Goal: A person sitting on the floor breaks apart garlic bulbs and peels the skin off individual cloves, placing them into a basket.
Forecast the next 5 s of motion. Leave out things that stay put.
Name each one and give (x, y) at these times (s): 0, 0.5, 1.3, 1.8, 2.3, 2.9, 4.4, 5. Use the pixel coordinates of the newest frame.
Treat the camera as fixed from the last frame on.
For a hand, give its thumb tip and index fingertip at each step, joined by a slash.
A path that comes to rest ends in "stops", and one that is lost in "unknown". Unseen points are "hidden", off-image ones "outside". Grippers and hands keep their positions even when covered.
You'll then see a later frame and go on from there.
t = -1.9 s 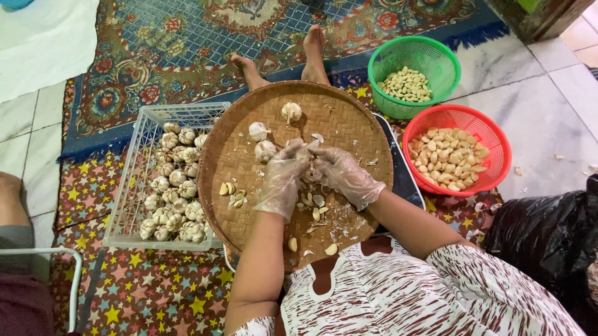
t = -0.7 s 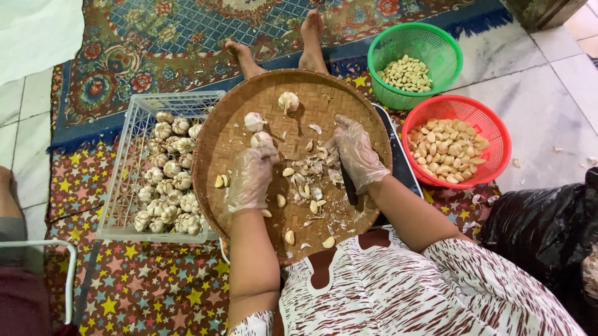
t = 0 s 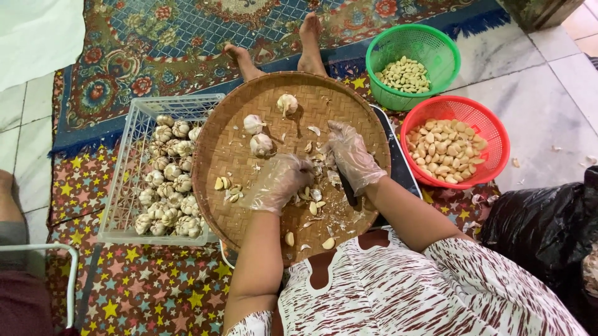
garlic clove: (294, 161) (299, 152) (301, 149) (301, 148) (301, 150) (302, 148) (293, 149) (294, 150)
left hand: (311, 179)/(314, 173) (290, 151)/(296, 145) (308, 156)/(303, 136) (300, 168)/(297, 157) (288, 152)/(297, 150) (294, 154)/(291, 157) (285, 150)/(286, 147) (289, 153)/(291, 151)
right hand: (330, 136)/(330, 126) (313, 148)/(307, 139) (306, 156)/(304, 146) (315, 154)/(308, 139) (309, 159)/(303, 150) (308, 151)/(301, 143) (307, 161)/(297, 153) (305, 162)/(296, 152)

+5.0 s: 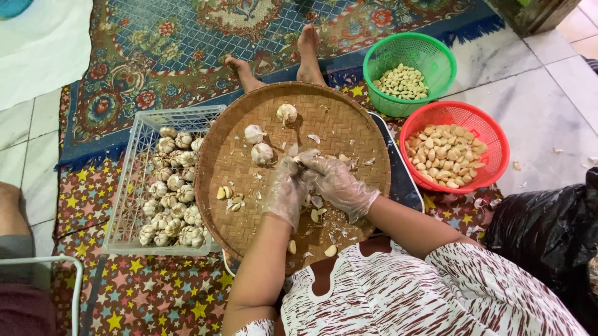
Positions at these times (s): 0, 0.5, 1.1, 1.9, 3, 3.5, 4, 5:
garlic clove: (297, 160) (301, 156) (300, 161) (296, 160) (300, 157) (300, 158) (304, 163) (295, 194)
left hand: (293, 163)/(294, 161) (299, 158)/(296, 151) (300, 155)/(294, 158) (299, 159)/(292, 148) (301, 161)/(296, 147) (305, 162)/(297, 149) (307, 166)/(303, 154) (303, 179)/(302, 184)
right hand: (308, 172)/(299, 162) (315, 163)/(304, 154) (315, 171)/(307, 165) (311, 169)/(305, 161) (312, 159)/(305, 154) (319, 160)/(313, 144) (313, 162)/(306, 155) (316, 169)/(313, 157)

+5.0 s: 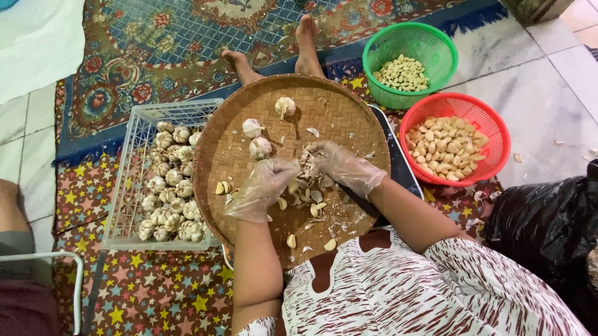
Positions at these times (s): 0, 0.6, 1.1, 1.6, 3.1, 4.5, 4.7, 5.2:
black-handled knife: (340, 185) (356, 171) (349, 179) (343, 189) (339, 179) (331, 184) stops
garlic clove: hidden hidden (316, 147) (306, 153) (289, 153) (297, 155) stops
left hand: (302, 172)/(301, 176) (336, 174)/(337, 164) (318, 145)/(315, 146) (307, 157)/(296, 157) (302, 152)/(295, 142) (301, 151)/(295, 150) (300, 151)/(295, 149) (292, 152)/(292, 144)
right hand: (315, 162)/(312, 149) (345, 135)/(345, 115) (328, 145)/(324, 137) (320, 163)/(310, 149) (323, 142)/(319, 136) (312, 160)/(302, 152) (310, 158)/(305, 152) (312, 150)/(309, 147)

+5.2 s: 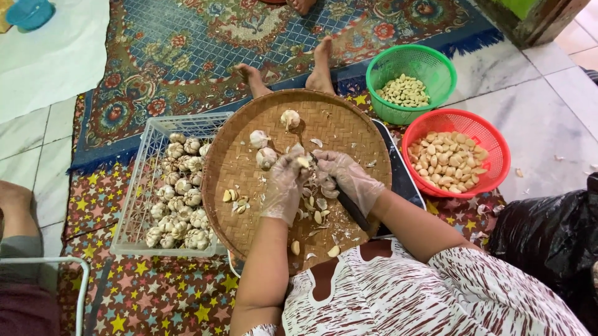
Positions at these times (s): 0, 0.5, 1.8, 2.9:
right hand: (318, 161)/(315, 158) (326, 152)/(324, 145) (318, 174)/(309, 161) (319, 167)/(315, 155)

